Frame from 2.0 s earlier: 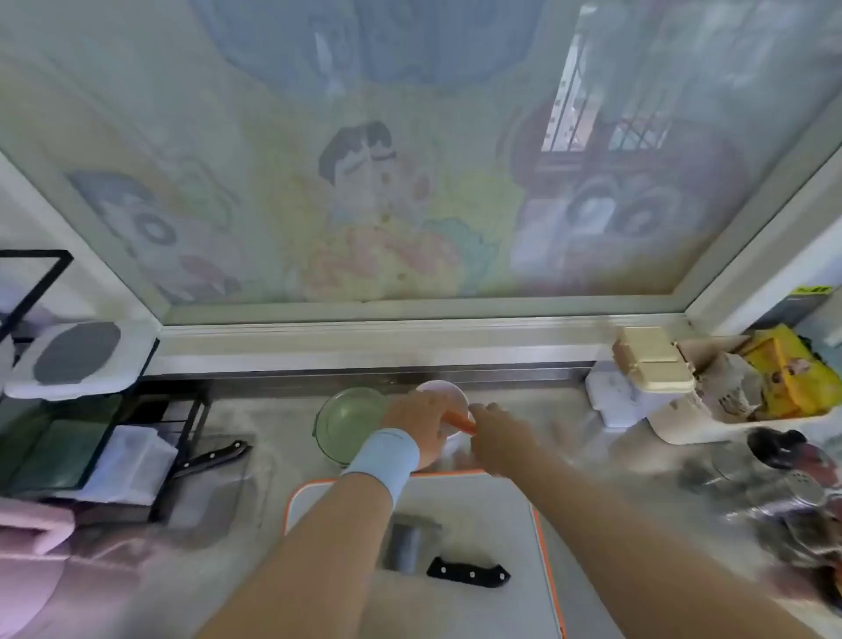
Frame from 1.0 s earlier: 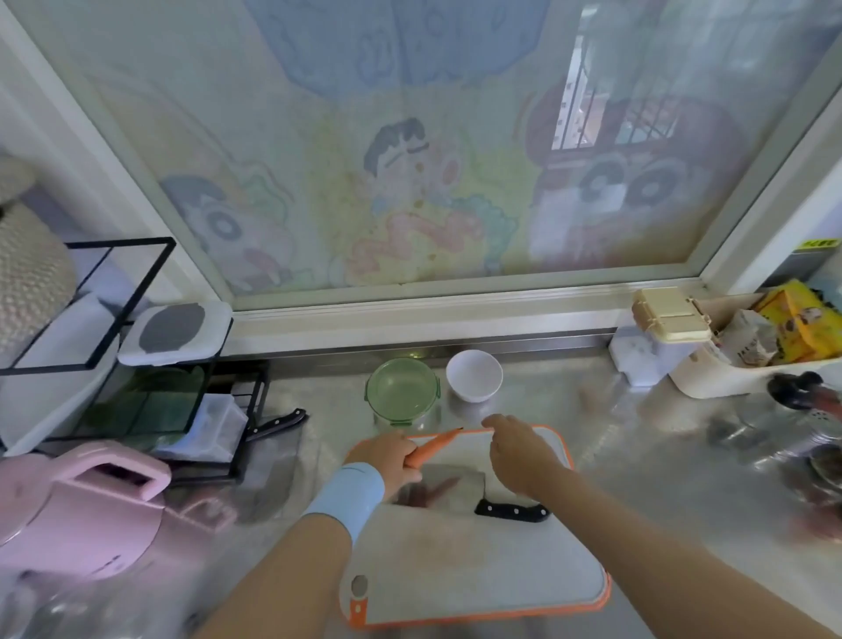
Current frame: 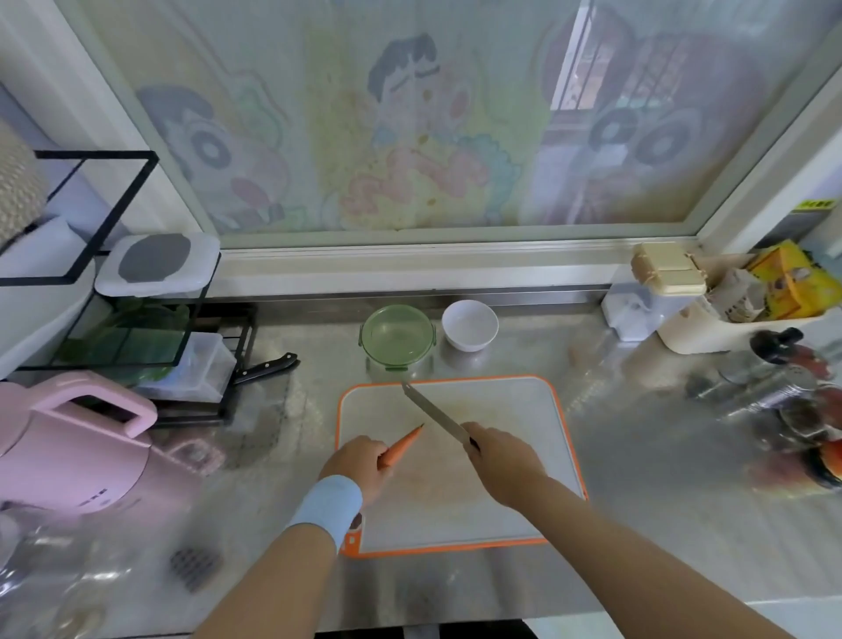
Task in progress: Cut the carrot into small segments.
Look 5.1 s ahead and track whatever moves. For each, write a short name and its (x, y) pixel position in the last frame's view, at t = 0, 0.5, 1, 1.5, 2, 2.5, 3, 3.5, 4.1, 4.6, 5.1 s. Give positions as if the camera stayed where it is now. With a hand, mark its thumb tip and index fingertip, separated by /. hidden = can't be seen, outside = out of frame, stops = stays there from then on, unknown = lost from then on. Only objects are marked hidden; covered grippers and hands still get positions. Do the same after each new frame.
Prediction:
carrot: (393, 452) (417, 441) (423, 437) (422, 441) (417, 445) (417, 437) (417, 437) (404, 475) (428, 481) (417, 464) (421, 464)
cleaver with black handle: (441, 416) (440, 417) (441, 435) (434, 426) (437, 405) (450, 390) (428, 400) (433, 417) (448, 423) (432, 439) (417, 445)
tiny carrot tip: hidden hidden hidden hidden (433, 419) (401, 413) (370, 407) stops
left hand: (389, 459)/(379, 472) (418, 461)/(418, 438) (412, 461)/(428, 422) (412, 452)/(426, 430) (422, 443)/(416, 429) (407, 407)/(410, 406) (374, 430)/(374, 426) (411, 471)/(399, 482) (421, 489)/(426, 463) (416, 476)/(415, 457) (420, 467)/(417, 454)
right hand: (471, 438)/(462, 430) (475, 438)/(463, 429) (475, 455)/(457, 436) (475, 444)/(472, 449) (475, 421)/(477, 433) (484, 410)/(472, 405) (460, 414)/(450, 407) (465, 438)/(458, 434) (481, 450)/(472, 445) (471, 454)/(454, 436) (471, 469)/(446, 447)

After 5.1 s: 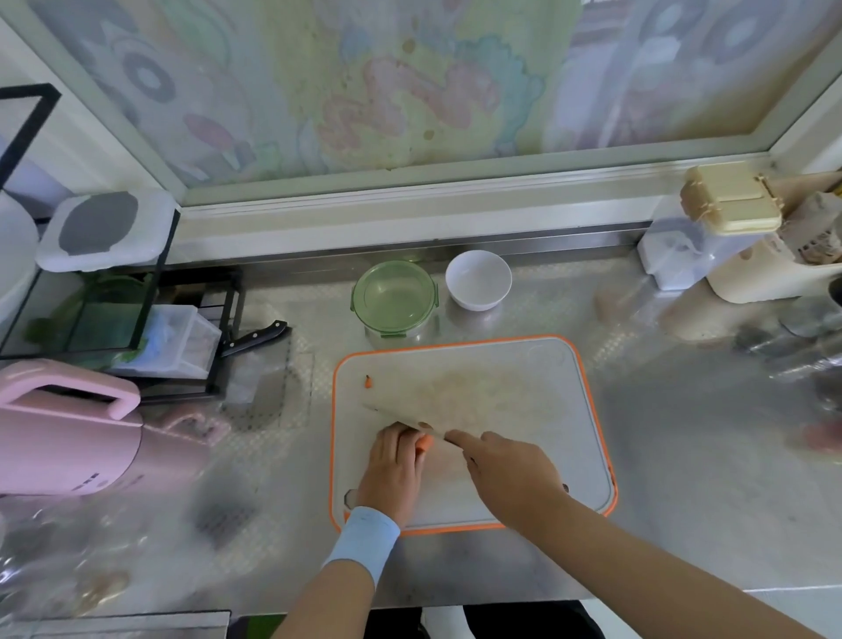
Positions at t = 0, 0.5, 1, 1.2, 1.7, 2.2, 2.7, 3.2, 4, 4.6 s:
carrot: (422, 444) (421, 443) (422, 440) (421, 440) (418, 440) (416, 439) (403, 465) (403, 465) (404, 450) (407, 473)
cleaver with black handle: (416, 426) (420, 431) (432, 435) (420, 425) (416, 419) (433, 393) (447, 375) (424, 379) (434, 390) (417, 421)
round carrot top slice: hidden hidden hidden hidden (430, 416) (430, 416) (425, 397) (375, 383) stops
left hand: (421, 447)/(419, 432) (420, 448)/(418, 432) (419, 449)/(421, 431) (417, 449)/(420, 430) (419, 448)/(419, 431) (415, 433)/(415, 421) (424, 395)/(424, 391) (367, 405)/(380, 385) (389, 424)/(382, 404) (405, 478)/(399, 454)
right hand: (477, 450)/(449, 425) (500, 475)/(460, 442) (500, 475)/(463, 450) (494, 467)/(459, 444) (473, 450)/(458, 447) (474, 418)/(466, 418) (488, 402)/(479, 389) (464, 404)/(456, 391) (475, 423)/(467, 402) (465, 450)/(448, 434)

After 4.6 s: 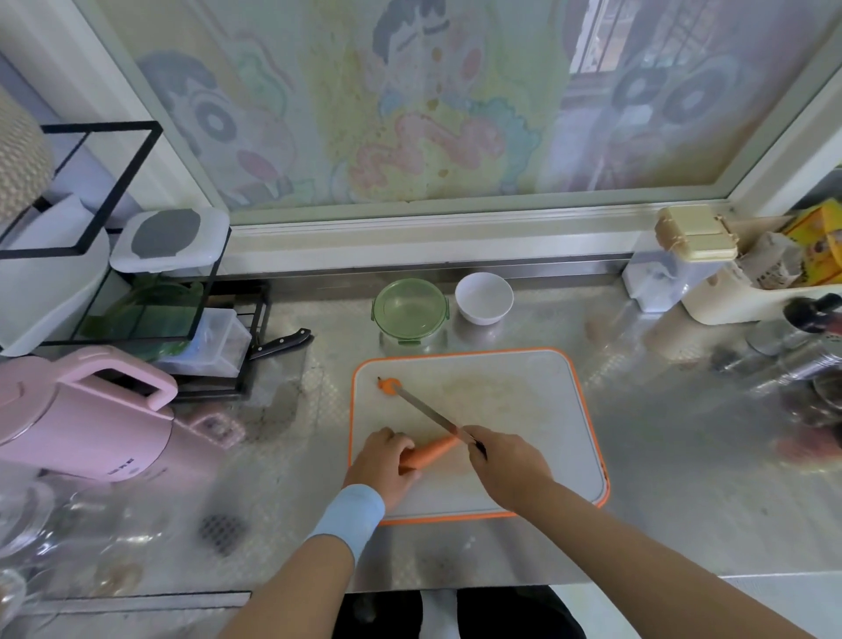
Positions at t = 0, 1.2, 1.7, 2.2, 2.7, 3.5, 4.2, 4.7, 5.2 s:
carrot: (425, 455) (434, 434) (433, 436) (415, 453) (412, 461) (410, 461) (401, 462) (401, 466) (398, 470)
cleaver with black handle: (432, 414) (437, 421) (435, 420) (420, 410) (404, 440) (412, 440) (406, 436) (391, 431) (389, 458)
left hand: (419, 467)/(413, 447) (430, 465)/(428, 441) (429, 460)/(429, 440) (407, 472)/(405, 459) (408, 481)/(406, 467) (407, 477)/(406, 463) (405, 470)/(403, 458) (396, 482)/(393, 473) (395, 482)/(392, 475)
right hand: (475, 438)/(459, 426) (486, 452)/(479, 454) (475, 451)/(476, 461) (461, 435)/(468, 451) (453, 464)/(458, 478) (465, 477)/(459, 477) (452, 473)/(448, 473) (439, 458)/(440, 471) (446, 497)/(440, 497)

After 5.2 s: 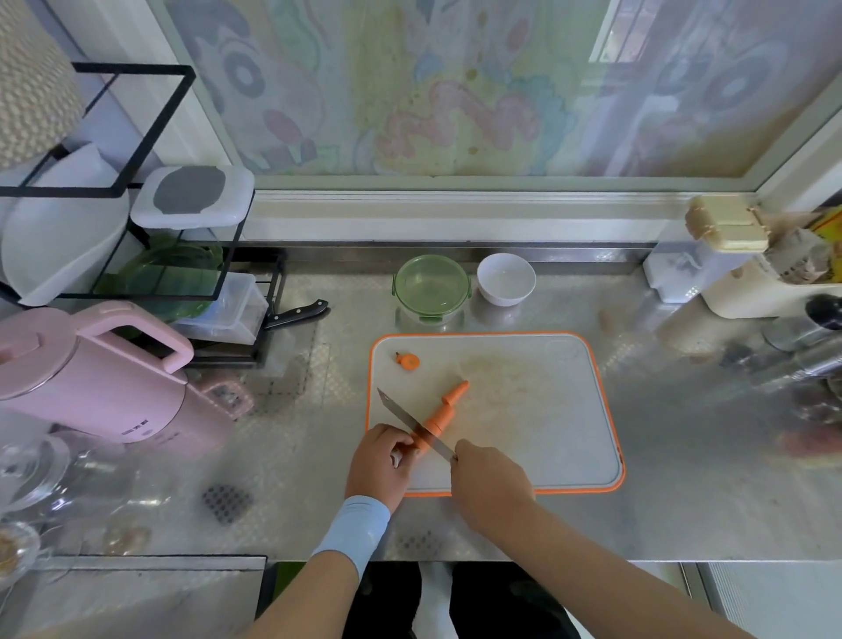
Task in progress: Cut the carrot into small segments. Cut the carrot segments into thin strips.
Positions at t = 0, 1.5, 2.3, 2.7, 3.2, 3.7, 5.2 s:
cleaver with black handle: (418, 427) (413, 415) (509, 370) stops
thick carrot segment: hidden hidden (416, 384) (425, 382) (396, 386) (394, 381) (402, 369)
short carrot segment: (445, 414) (445, 414) (445, 414) (445, 414) (437, 393) (430, 373) (429, 375)
short carrot segment: hidden hidden (436, 413) (436, 413) (436, 413) (436, 413) (396, 394)
left hand: (414, 455)/(412, 448) (417, 446)/(409, 440) (417, 391)/(418, 364) (422, 388)/(423, 359) (394, 393)/(394, 374) (396, 381)/(394, 376) (396, 398)/(401, 388)
right hand: (468, 470)/(462, 470) (450, 442)/(459, 458) (540, 413)/(533, 394) (536, 402)/(530, 387) (442, 423)/(420, 406) (433, 378)/(425, 359) (450, 393)/(436, 389)

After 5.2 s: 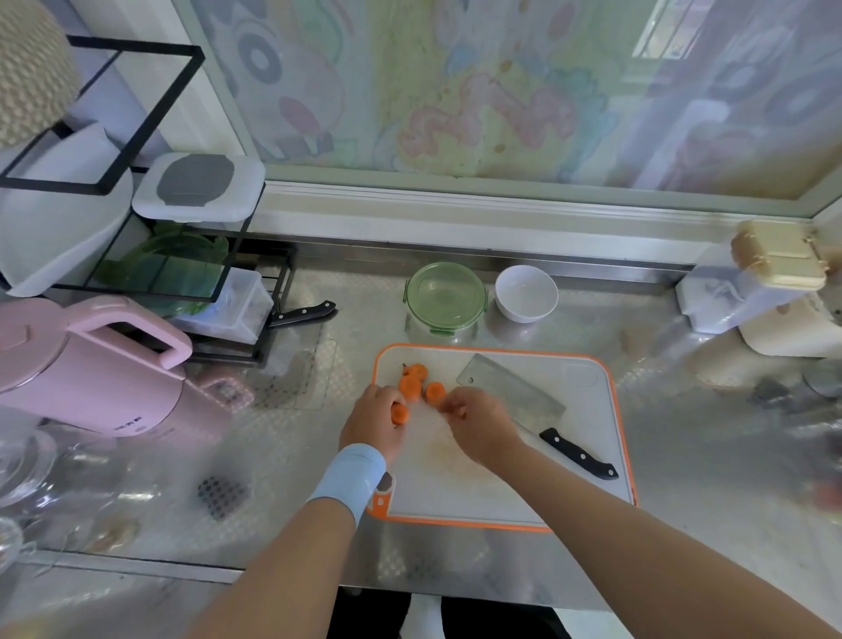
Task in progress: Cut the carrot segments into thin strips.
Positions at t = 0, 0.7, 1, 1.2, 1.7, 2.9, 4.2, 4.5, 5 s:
cleaver with black handle: (517, 397) (517, 397) (517, 397) (517, 397) (517, 397) (519, 424) (513, 442) (510, 439) (508, 437)
thin tapered carrot segment: (455, 411) (477, 435) (487, 435) (492, 436) (497, 441) (497, 464) (504, 459) stops
left hand: (398, 416)/(404, 406) (455, 425)/(462, 411) (494, 438)/(487, 429) (498, 438)/(500, 429) (499, 448)/(497, 444) (502, 461)/(507, 461) (502, 454)/(505, 462) stops
right hand: (456, 416)/(441, 410) (483, 434)/(480, 431) (515, 429)/(492, 423) (541, 420)/(513, 413) (516, 443)/(506, 446) (553, 457)/(547, 461) (570, 487)/(562, 478) (578, 494)/(560, 477) (574, 488)/(554, 473)

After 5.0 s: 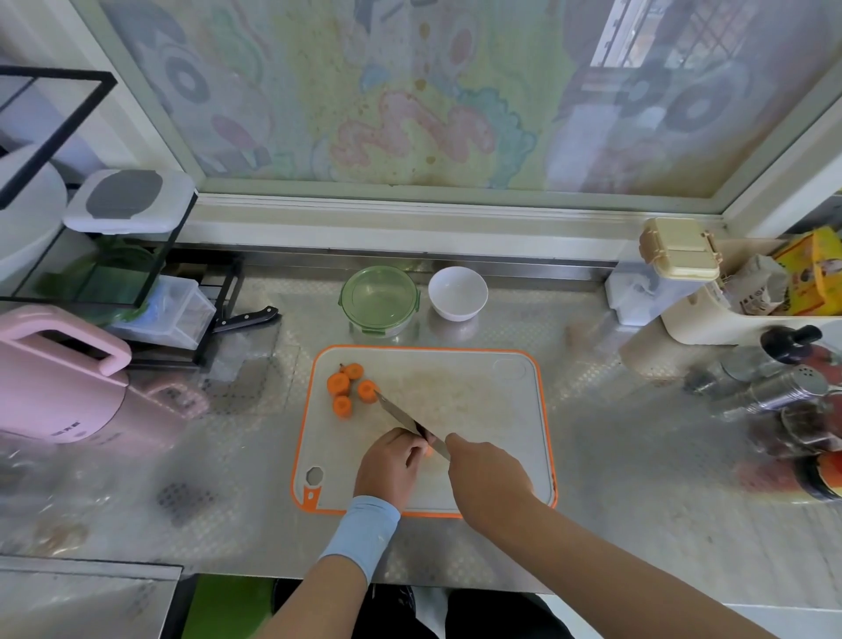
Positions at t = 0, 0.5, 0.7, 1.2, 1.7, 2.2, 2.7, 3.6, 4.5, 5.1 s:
cleaver with black handle: (416, 426) (412, 422) (410, 423) (410, 423) (410, 425) (427, 404) (447, 383) (444, 398) (434, 405) (437, 393)
thin tapered carrot segment: (428, 451) (426, 450) (426, 450) (422, 450) (417, 451) (413, 451) (429, 430) (439, 425) (437, 416) (447, 422)
left hand: (418, 443)/(424, 451) (418, 444)/(425, 450) (419, 448)/(426, 449) (416, 447)/(424, 448) (423, 449)/(424, 449) (407, 432)/(401, 435) (415, 424)/(439, 420) (428, 420)/(438, 419) (436, 420)/(440, 424) (444, 425)/(445, 427)
right hand: (480, 472)/(460, 459) (470, 466)/(453, 455) (468, 467)/(449, 454) (464, 469)/(450, 458) (461, 475)/(449, 459) (466, 431)/(462, 437) (483, 412)/(478, 422) (477, 428)/(474, 441) (471, 457)/(461, 438) (477, 424)/(467, 427)

